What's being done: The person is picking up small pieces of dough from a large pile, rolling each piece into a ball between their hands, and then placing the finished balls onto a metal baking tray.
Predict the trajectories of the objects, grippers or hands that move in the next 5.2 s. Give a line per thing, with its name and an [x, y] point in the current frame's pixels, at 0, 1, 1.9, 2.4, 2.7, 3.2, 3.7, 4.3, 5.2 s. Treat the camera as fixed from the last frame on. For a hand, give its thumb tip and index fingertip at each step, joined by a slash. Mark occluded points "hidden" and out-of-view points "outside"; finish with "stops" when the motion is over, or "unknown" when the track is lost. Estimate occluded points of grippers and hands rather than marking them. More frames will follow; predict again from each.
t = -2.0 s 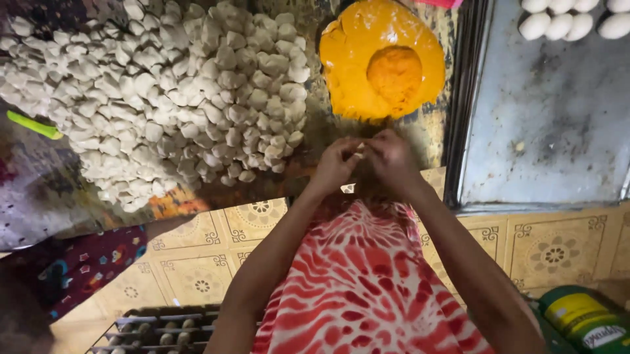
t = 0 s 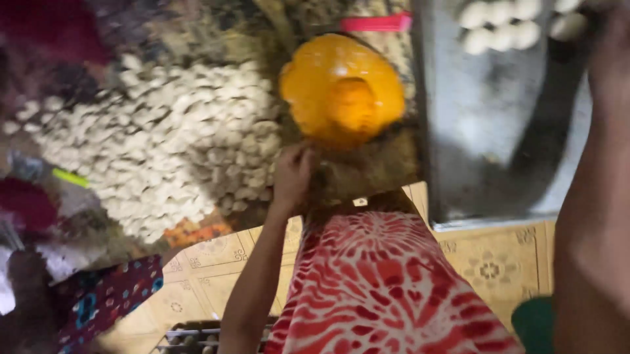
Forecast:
white dough piece: hidden [314, 206] [335, 183] [326, 188] [335, 183] [350, 176] [345, 187] [597, 52] [564, 45]
left hand: [310, 152]/[312, 144] [321, 213]/[320, 195] [341, 189]/[341, 174] [332, 188]/[331, 176] [338, 182]/[342, 171] [353, 202]/[350, 175] [344, 183]/[340, 166] [419, 146]/[421, 126] [286, 148]/[279, 143]
right hand: [607, 10]/[588, 6] [343, 155]/[348, 152] [335, 190]/[341, 176] [329, 204]/[322, 187] [340, 188]/[333, 176] [353, 187]/[352, 176] [361, 189]/[364, 174] [606, 59]/[609, 43] [353, 165]/[353, 157]

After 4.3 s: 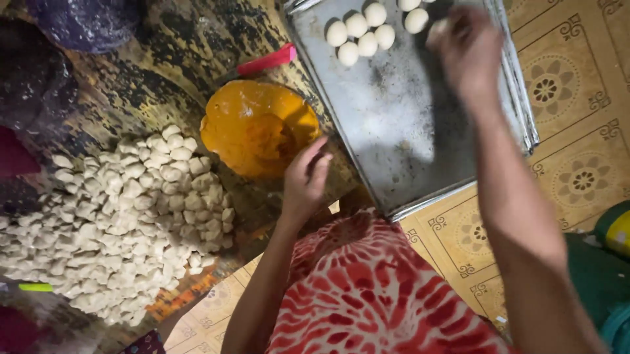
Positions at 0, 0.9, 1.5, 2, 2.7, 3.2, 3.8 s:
white dough piece: [438, 32] [417, 30] stops
white dough piece: hidden [217, 193] [243, 209] [227, 201] [263, 210] [278, 200] [287, 209]
bit of orange filling: hidden hidden [270, 197] [254, 205] [264, 208] [280, 202] hidden
left hand: [325, 158]/[325, 138] [222, 194]/[213, 192] [244, 207]/[237, 204] [230, 206]/[227, 195] [261, 213]/[261, 201] [286, 206]/[278, 192] [284, 211]/[287, 200]
right hand: [452, 34]/[446, 22] [289, 189]/[287, 182] [271, 194]/[277, 188] [267, 213]/[261, 201] [270, 224]/[261, 208] [282, 209]/[275, 201] [292, 211]/[289, 207]

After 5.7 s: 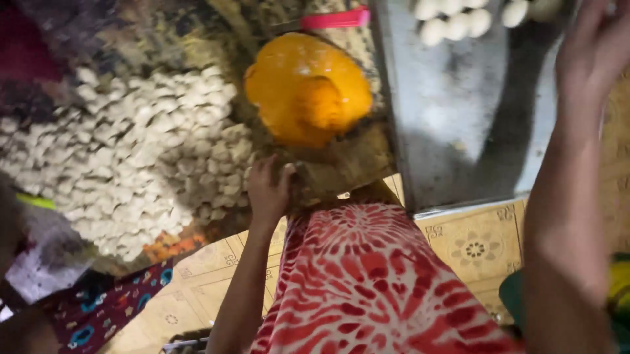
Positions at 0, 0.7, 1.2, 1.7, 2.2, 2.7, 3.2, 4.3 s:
white dough piece: [289, 168] [271, 199] [311, 165] [309, 180] [299, 185] hidden hidden hidden
bit of orange filling: hidden hidden [315, 162] [311, 182] hidden hidden hidden hidden
left hand: [291, 169]/[282, 155] [278, 199]/[277, 191] [313, 171]/[311, 159] [314, 192]/[309, 168] [309, 184]/[309, 172] [322, 187]/[325, 177] [318, 186]/[311, 168] [252, 135]/[255, 125]
right hand: [583, 15]/[582, 3] [323, 143]/[329, 143] [326, 173]/[319, 161] [312, 188]/[312, 178] [305, 195]/[305, 191] [325, 184]/[323, 179] [320, 180]/[321, 174] [569, 55]/[580, 39]

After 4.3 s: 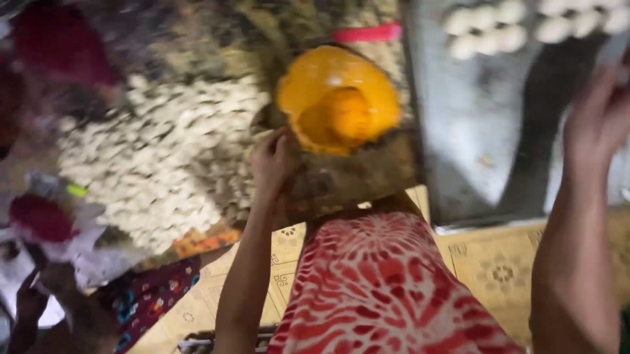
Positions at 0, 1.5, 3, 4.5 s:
white dough piece: hidden [347, 175] [351, 183] [473, 110]
left hand: [282, 139]/[286, 130] [344, 181]/[341, 172] [345, 190]/[347, 181] [293, 139]/[293, 126]
right hand: [612, 68]/[624, 52] [356, 191]/[349, 179] [349, 191]/[346, 180] [454, 118]/[468, 102]

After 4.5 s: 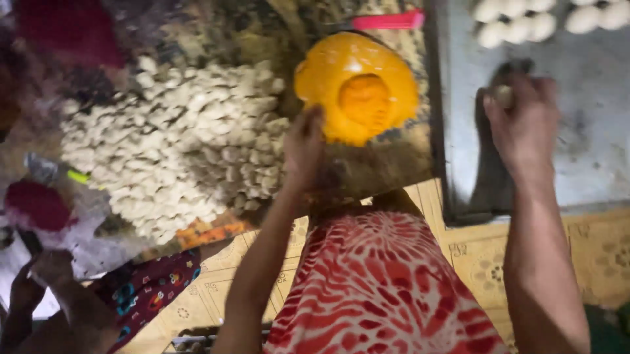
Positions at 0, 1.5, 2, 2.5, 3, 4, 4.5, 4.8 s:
white dough piece: hidden [356, 159] [341, 176] [359, 170] [399, 159] [506, 128] [507, 119] [507, 119]
bit of orange filling: hidden [358, 158] [336, 182] hidden hidden hidden hidden hidden
left hand: [317, 120]/[317, 108] [354, 162]/[350, 153] [344, 183]/[341, 169] [358, 177]/[359, 160] [377, 181]/[378, 162] [410, 171]/[412, 152] [269, 89]/[268, 81] [314, 147]/[308, 140]
right hand: [489, 101]/[504, 85] [370, 188]/[357, 174] [336, 194]/[336, 178] [360, 169]/[358, 164] [375, 180]/[375, 171] [497, 129]/[500, 126] [438, 170]/[441, 158] [400, 148]/[403, 138]

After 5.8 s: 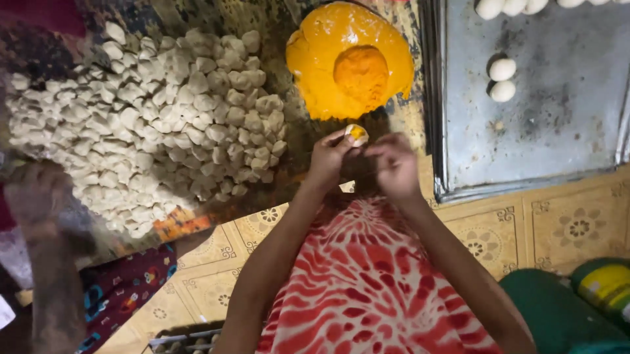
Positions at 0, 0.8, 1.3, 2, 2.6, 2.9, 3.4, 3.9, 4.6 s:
white dough piece: [356, 136] [350, 143] [360, 147] [374, 153] [524, 65] stops
white dough piece: hidden hidden hidden hidden hidden [281, 143] [322, 175] [361, 130] [345, 160]
bit of orange filling: hidden hidden hidden hidden hidden hidden hidden [372, 123] [347, 162]
left hand: [354, 136]/[351, 130] [353, 151]/[352, 132] [364, 151]/[369, 148] [372, 150]/[368, 132] [335, 151]/[339, 141] [283, 147]/[279, 142] [332, 181]/[327, 173] [370, 137]/[366, 127] [345, 157]/[345, 146]
right hand: [383, 153]/[365, 155] [356, 146]/[355, 140] [367, 153]/[365, 147] [379, 160]/[378, 140] [523, 60]/[521, 66] [420, 133]/[414, 125] [399, 91]/[398, 78] [379, 134]/[376, 131] [350, 170]/[349, 152]

